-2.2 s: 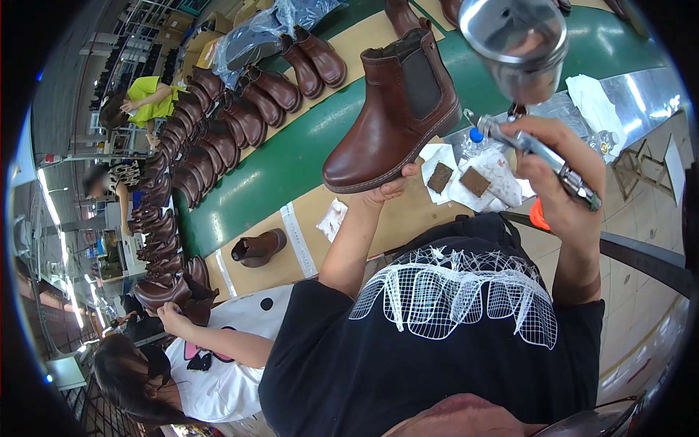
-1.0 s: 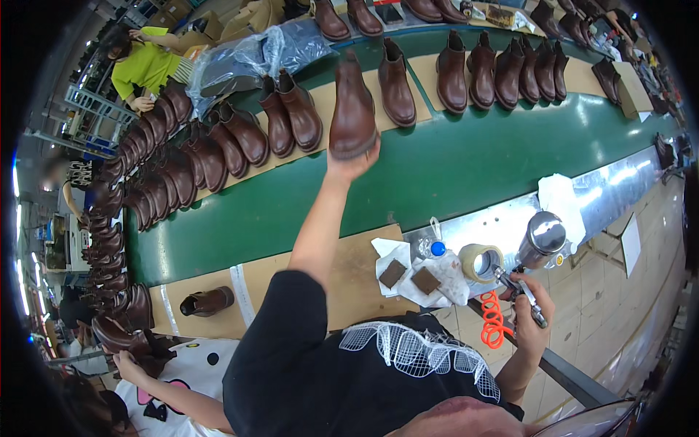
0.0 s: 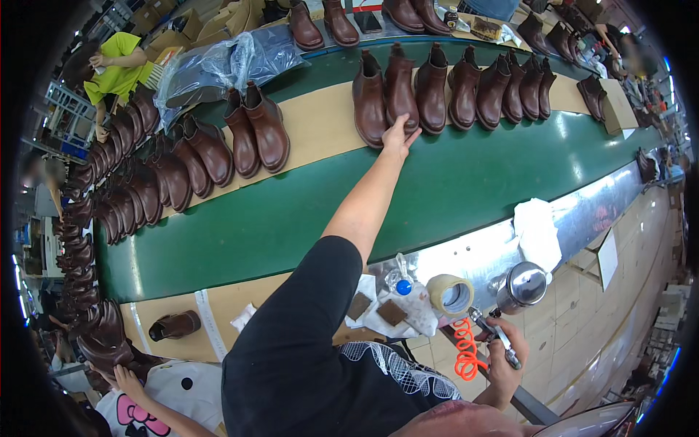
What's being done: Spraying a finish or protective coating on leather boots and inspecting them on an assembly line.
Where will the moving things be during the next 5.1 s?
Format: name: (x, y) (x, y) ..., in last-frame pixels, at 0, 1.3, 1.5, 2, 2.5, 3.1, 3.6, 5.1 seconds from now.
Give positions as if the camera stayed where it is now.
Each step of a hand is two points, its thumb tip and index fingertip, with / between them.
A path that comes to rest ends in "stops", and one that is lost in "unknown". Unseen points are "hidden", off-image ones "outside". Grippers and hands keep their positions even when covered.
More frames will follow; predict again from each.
brown leather ankle boot: (401, 91) (310, 128) (317, 189) (320, 242) (327, 244) (331, 248) (322, 250) (318, 260)
metal spray gun with cup: (506, 308) (502, 307) (504, 316) (465, 354) (472, 357) (431, 386) (402, 393) (481, 356)
left hand: (412, 115)/(414, 121) (261, 172)/(319, 150) (310, 244)/(333, 208) (352, 309)/(327, 259) (358, 316)/(339, 264) (361, 320)/(341, 268) (360, 322)/(338, 270) (330, 328)/(332, 281)
right hand: (493, 340)/(491, 324) (487, 344)/(485, 318) (482, 352)/(480, 329) (441, 389)/(442, 359) (447, 388)/(449, 361) (409, 414)/(416, 394) (386, 420)/(395, 403) (455, 382)/(460, 358)

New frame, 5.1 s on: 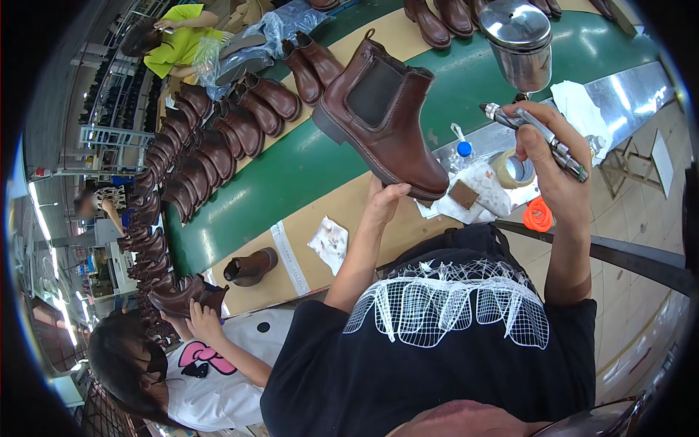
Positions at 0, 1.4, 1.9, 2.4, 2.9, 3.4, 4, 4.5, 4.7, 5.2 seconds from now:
brown leather ankle boot: (382, 120) (392, 140) (389, 137) (389, 137) (395, 146) (379, 155) (401, 142) (376, 123) stops
metal spray gun with cup: (524, 93) (516, 100) (494, 134) (496, 138) (516, 111) (546, 94) (511, 137) (465, 167) (498, 145) (504, 138)
left hand: (406, 187)/(400, 151) (351, 166)/(398, 164) (373, 168)/(393, 170) (373, 175)/(386, 177) (362, 172)/(397, 173) (350, 182)/(397, 182) (386, 196)/(412, 160) (415, 189)/(386, 142) (413, 190)/(384, 141) (406, 190)/(380, 143)
right hand: (519, 129)/(513, 113) (511, 140)/(507, 121) (492, 175)/(489, 155) (492, 179)/(489, 158) (514, 158)/(505, 130) (539, 124)/(529, 105) (509, 186)/(502, 163) (469, 224)/(469, 197) (484, 194)/(486, 167) (493, 184)/(492, 161)

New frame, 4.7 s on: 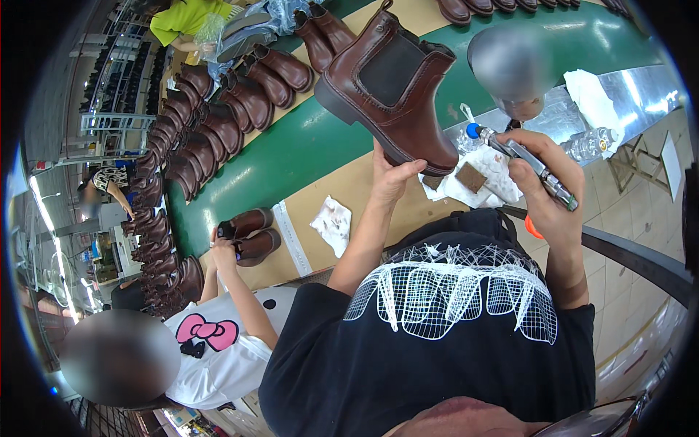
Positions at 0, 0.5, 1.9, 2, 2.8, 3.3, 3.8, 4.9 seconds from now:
brown leather ankle boot: (390, 96) (390, 101) (414, 102) (415, 100) (385, 90) (378, 92) (394, 104) (395, 121)
metal spray gun with cup: (516, 120) (521, 114) (514, 116) (516, 115) (519, 101) (488, 104) (506, 100) (500, 104)
left hand: (426, 165)/(396, 116) (418, 165)/(392, 118) (433, 143)/(435, 119) (447, 152)/(439, 120) (410, 133)/(392, 108) (410, 137)/(380, 107) (394, 141)/(391, 120) (358, 129)/(401, 110)
right hand: (502, 167)/(503, 141) (510, 158)/(509, 136) (486, 141)/(497, 115) (492, 140)/(499, 114) (508, 136)/(504, 111) (492, 146)/(480, 128) (508, 144)/(496, 123) (498, 153)/(487, 134)

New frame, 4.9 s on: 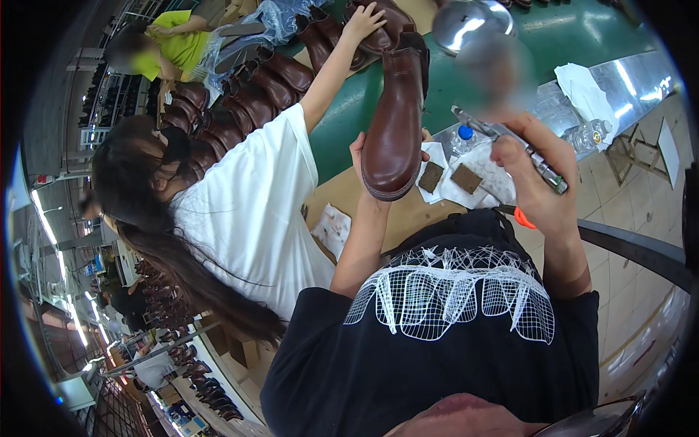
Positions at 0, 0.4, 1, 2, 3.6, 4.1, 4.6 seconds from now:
brown leather ankle boot: (395, 122) (391, 118) (390, 114) (397, 127) (386, 130) (390, 135) (406, 136)
metal spray gun with cup: (494, 98) (494, 111) (493, 116) (480, 103) (540, 115) (520, 107) (511, 81)
left hand: (360, 131)/(401, 112) (363, 129)/(405, 118) (371, 132)/(409, 123) (374, 134)/(418, 124) (364, 145)/(410, 144) (362, 149)/(407, 153) (372, 151)/(421, 156)
right hand: (494, 145)/(483, 128) (504, 153)/(491, 134) (498, 166)/(492, 146) (495, 152)/(478, 127) (539, 166)/(524, 137) (513, 142)/(507, 124) (467, 140)/(496, 89)

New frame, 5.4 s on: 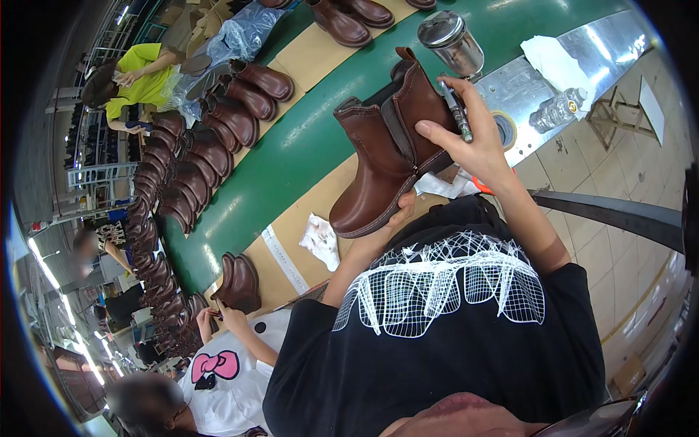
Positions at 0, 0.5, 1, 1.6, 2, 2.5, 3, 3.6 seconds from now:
brown leather ankle boot: (389, 146) (390, 146) (368, 166) (374, 188) (374, 188) (371, 191) (365, 189) (372, 211)
metal spray gun with cup: (455, 72) (465, 77) (515, 112) (504, 136) (504, 131) stops
brown rectangular sponge pad: (444, 168) (444, 168) (444, 168) (444, 168) (444, 168) (438, 169) (427, 171) (375, 187)
left hand: (363, 166)/(402, 171) (365, 165)/(406, 165) (351, 183)/(379, 173) (354, 201)/(352, 188) (325, 169)/(329, 162) (387, 157)/(367, 168) (360, 157)/(355, 162) (346, 178)/(356, 182)
right hand: (428, 121)/(445, 81) (433, 130)/(449, 82) (508, 138)/(505, 117) (496, 161)/(507, 145) (511, 178)/(523, 158) (447, 185)/(449, 162) (434, 184)/(433, 168) (396, 197)/(396, 177)

